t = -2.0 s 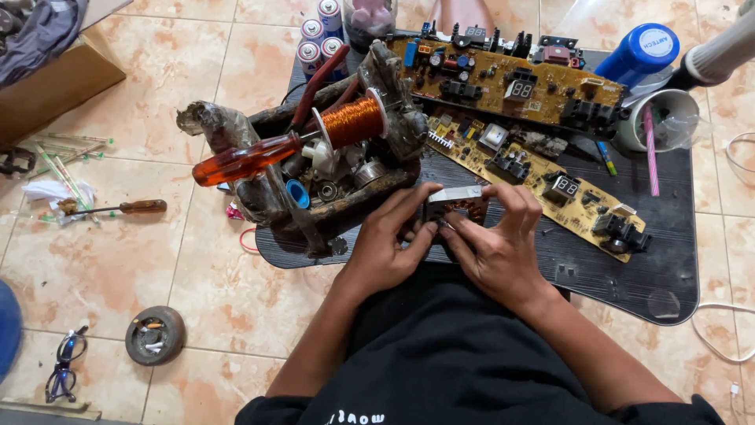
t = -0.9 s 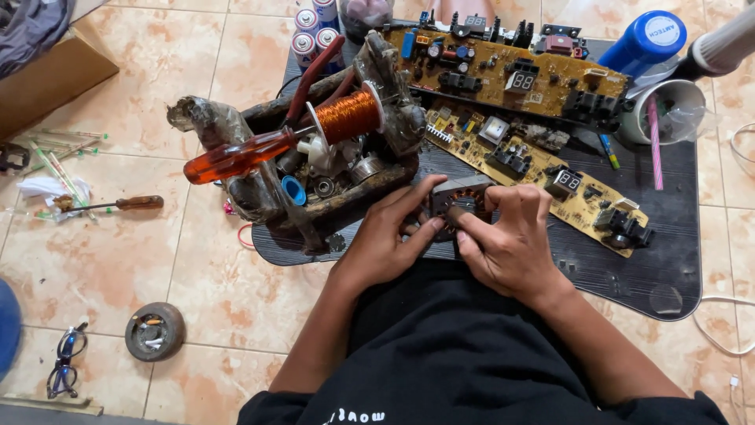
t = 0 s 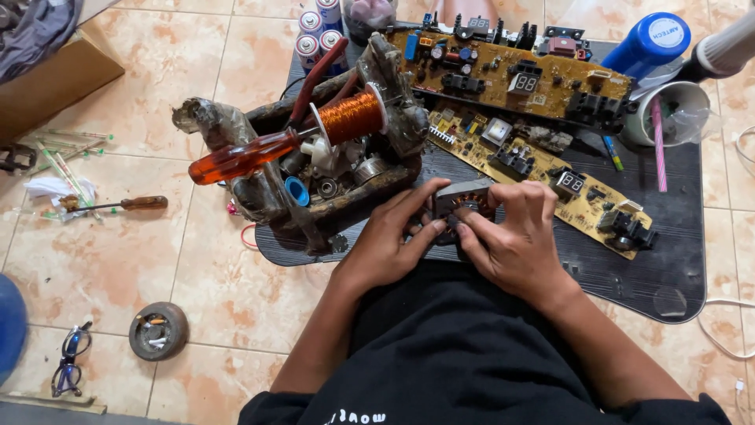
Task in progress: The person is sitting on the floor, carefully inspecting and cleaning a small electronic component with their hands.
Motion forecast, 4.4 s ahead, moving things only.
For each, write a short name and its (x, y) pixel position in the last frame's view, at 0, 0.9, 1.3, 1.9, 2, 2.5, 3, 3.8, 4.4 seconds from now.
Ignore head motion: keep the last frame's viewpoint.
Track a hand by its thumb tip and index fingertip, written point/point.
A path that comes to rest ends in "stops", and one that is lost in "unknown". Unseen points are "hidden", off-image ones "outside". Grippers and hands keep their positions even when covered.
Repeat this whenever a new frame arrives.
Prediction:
small dark scrap of sandpaper: hidden (457, 218) (456, 217) hidden hidden hidden hidden hidden (461, 255)
right hand: (460, 229)/(464, 215) (463, 224)/(467, 221) (458, 221)/(462, 220) (459, 220)/(463, 219) (457, 219)/(461, 216) (460, 227)/(459, 228) (452, 232)/(451, 230) (451, 215)/(453, 210) (454, 271)/(465, 269)

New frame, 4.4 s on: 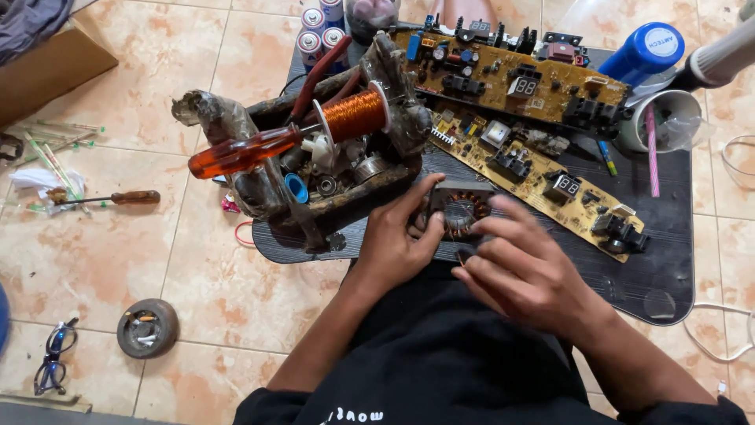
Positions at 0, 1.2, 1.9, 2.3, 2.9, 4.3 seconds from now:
small dark scrap of sandpaper: (465, 254) (449, 220) hidden hidden hidden hidden
right hand: (458, 269)/(468, 269) (454, 217)/(452, 211) (456, 222)/(460, 214) (444, 235)/(454, 217) (463, 221)/(469, 216) (452, 205)/(454, 202)

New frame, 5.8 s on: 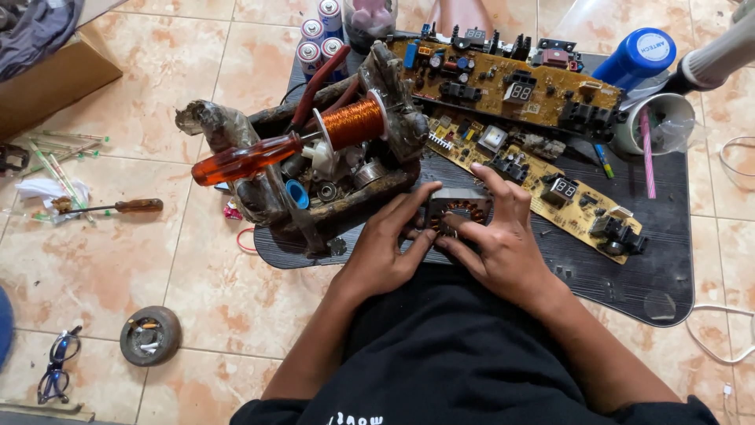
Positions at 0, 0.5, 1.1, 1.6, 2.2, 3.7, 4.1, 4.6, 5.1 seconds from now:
left hand: (429, 232)/(436, 177) (435, 227)/(439, 173) (438, 228)/(441, 174) (436, 232)/(442, 177) (439, 221)/(445, 179) (436, 230)/(440, 178) (434, 226)/(441, 178) (435, 230)/(440, 182) (442, 228)/(450, 183)
right hand: (437, 238)/(446, 220) (463, 218)/(465, 214) (452, 227)/(452, 227) (455, 208)/(459, 207) (459, 216)/(461, 211) (453, 220)/(459, 219) (450, 228)/(452, 224) (448, 223)/(449, 222) (455, 223)/(455, 220)

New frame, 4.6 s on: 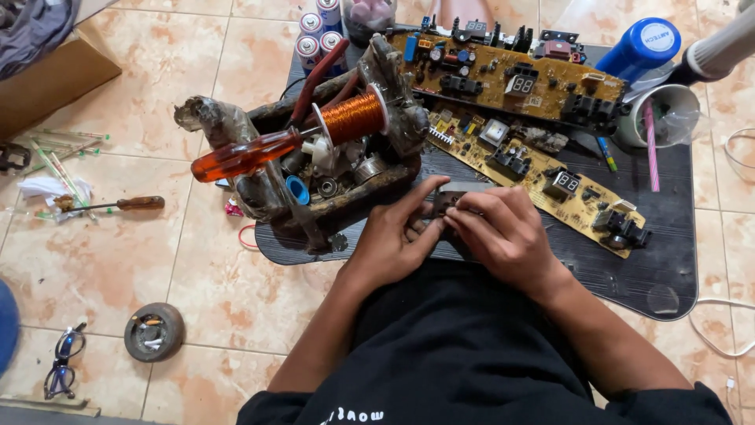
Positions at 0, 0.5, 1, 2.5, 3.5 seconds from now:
right hand: (451, 216)/(452, 215) (458, 216)/(458, 213) (469, 222)/(459, 215) (447, 231)/(457, 217) (467, 216)/(468, 206)

